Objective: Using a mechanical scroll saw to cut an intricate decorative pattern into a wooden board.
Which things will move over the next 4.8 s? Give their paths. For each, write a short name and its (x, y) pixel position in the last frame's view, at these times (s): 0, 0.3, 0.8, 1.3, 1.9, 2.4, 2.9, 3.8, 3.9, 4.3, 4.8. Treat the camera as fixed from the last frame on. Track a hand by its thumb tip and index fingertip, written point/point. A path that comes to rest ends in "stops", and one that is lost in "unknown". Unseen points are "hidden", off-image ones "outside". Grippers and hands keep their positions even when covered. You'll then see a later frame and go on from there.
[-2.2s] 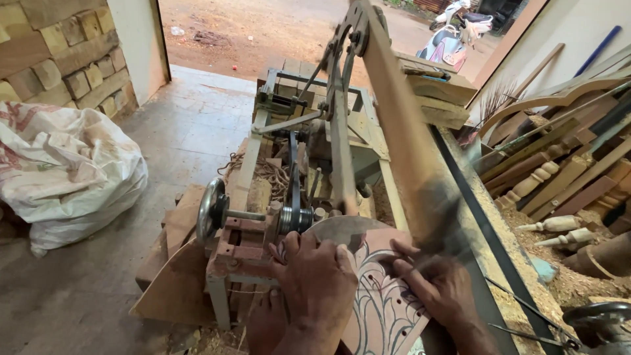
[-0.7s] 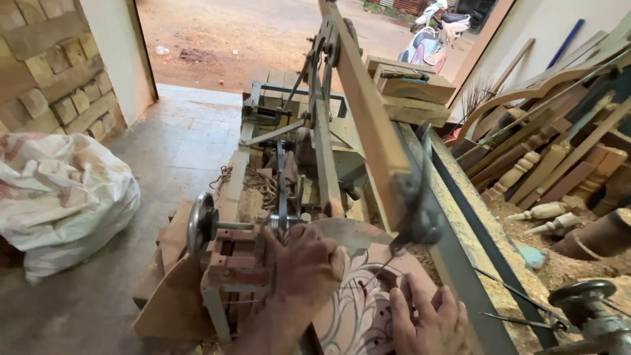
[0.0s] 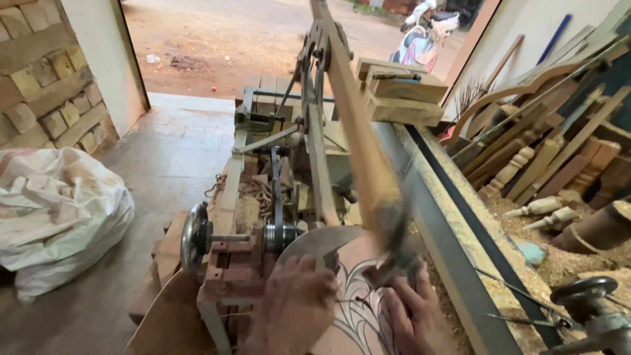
left hand: (330, 296)/(333, 290) (329, 295)/(323, 290) (330, 303)/(323, 298) (336, 298)/(324, 294) (335, 308)/(325, 301) (335, 303)/(323, 295) (332, 302)/(325, 296) (336, 289)/(324, 287) (334, 285)/(323, 292) (331, 283)/(321, 286) (330, 276)/(324, 284)
right hand: (391, 289)/(390, 268) (386, 285)/(377, 265) (387, 285)/(367, 274) (384, 281)/(369, 264) (390, 285)/(369, 267) (390, 281)/(375, 269) (389, 283)/(373, 263) (387, 282)/(376, 267) (390, 281)/(376, 267) (391, 283)/(383, 268) (390, 277)/(392, 266)

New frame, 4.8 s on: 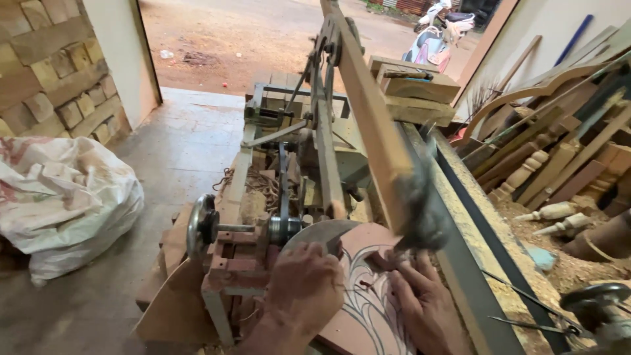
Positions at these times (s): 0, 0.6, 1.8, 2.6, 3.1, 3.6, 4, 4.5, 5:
left hand: (337, 273)/(331, 281) (343, 261)/(335, 276) (345, 275)/(337, 282) (348, 257)/(332, 268) (348, 255)/(333, 271) (361, 245)/(340, 266) (359, 251)/(338, 269) (360, 253)/(341, 253) (362, 254)/(342, 263)
right hand: (397, 277)/(400, 266) (403, 282)/(409, 267) (406, 307)/(415, 275) (404, 310)/(393, 287) (406, 288)/(393, 264) (408, 312)/(412, 286) (410, 307)/(413, 275) (410, 316)/(407, 291) (401, 315)/(410, 301)

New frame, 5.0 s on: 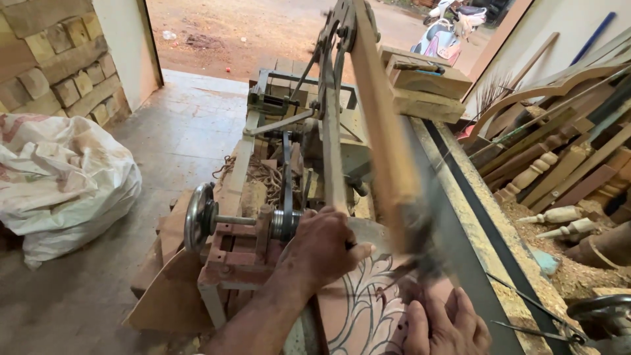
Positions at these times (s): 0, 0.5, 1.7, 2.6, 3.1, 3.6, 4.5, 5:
wooden board with drawn floral pattern: (369, 306) (371, 307) (370, 304) (358, 302) (365, 292) (375, 304) (363, 306) (359, 301)
left hand: (369, 254)/(347, 262) (373, 253)/(347, 262) (368, 249)/(351, 246) (369, 259)/(353, 254) (338, 266)/(331, 251) (346, 263)/(330, 234) (371, 250)/(370, 236) (373, 249)/(368, 246)
right hand: (407, 318)/(417, 305) (410, 322)/(418, 301) (408, 312)/(412, 288) (403, 310)/(418, 269) unknown

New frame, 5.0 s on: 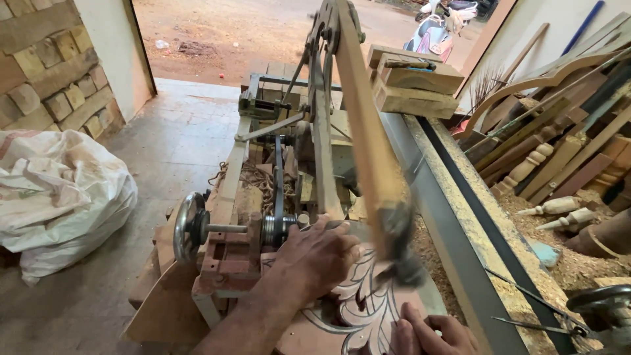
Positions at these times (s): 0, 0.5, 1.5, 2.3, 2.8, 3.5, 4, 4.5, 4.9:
wooden board with drawn floral pattern: (350, 304) (346, 301) (348, 302) (352, 300) (352, 296) (355, 295) (356, 291) (354, 287) (349, 295)
left hand: (360, 252)/(356, 248) (358, 250)/(344, 261) (361, 252)/(346, 263) (365, 246)/(344, 261) (363, 242)/(347, 251) (368, 241)/(353, 247) (369, 239)/(348, 255) (368, 239)/(366, 243) (358, 246)/(339, 263)
right hand: (407, 320)/(413, 304) (404, 317)/(412, 305) (368, 328)/(404, 315) (417, 323)/(422, 309) (410, 316)/(414, 303) (414, 315)/(421, 305) (415, 317)/(419, 313) (406, 314)/(410, 311) (415, 316)/(418, 302)

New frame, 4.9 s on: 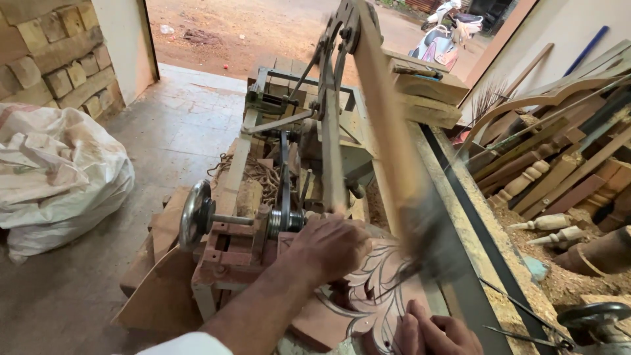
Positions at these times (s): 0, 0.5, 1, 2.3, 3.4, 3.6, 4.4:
wooden board with drawn floral pattern: (355, 294) (350, 295) (351, 290) (354, 286) (341, 295) (344, 294) (350, 296)
left hand: (369, 246)/(349, 261) (354, 242)/(345, 260) (351, 236)/(340, 255) (338, 243)/(332, 246) (364, 252)/(367, 237) (359, 257)/(362, 244) (355, 257)/(357, 245)
right hand: (416, 319)/(420, 306) (410, 312)/(414, 297) (406, 308)/(412, 293) (412, 286)/(432, 267) (406, 282)/(412, 273) (404, 282)/(428, 258) (389, 330)/(409, 309)

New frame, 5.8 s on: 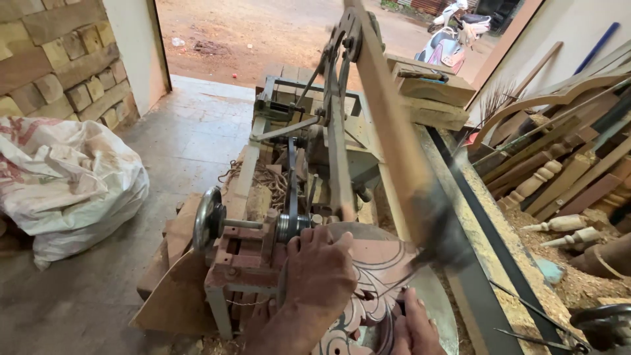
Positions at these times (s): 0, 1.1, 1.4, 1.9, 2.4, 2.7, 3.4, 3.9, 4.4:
left hand: (348, 248)/(348, 239) (337, 251)/(335, 229) (343, 249)/(334, 257) (338, 262)/(342, 248) (338, 261)/(336, 245) (331, 268)/(333, 245) (335, 272)/(325, 241) (338, 267)/(325, 253) (345, 263)/(335, 230)
right hand: (402, 320)/(412, 294) (402, 307)/(407, 286) (396, 317)/(405, 283) (401, 307)/(401, 287) (405, 298)/(399, 276) (402, 298)/(393, 284) (399, 285)/(395, 271) (394, 281)/(386, 263) (397, 279)/(392, 261)

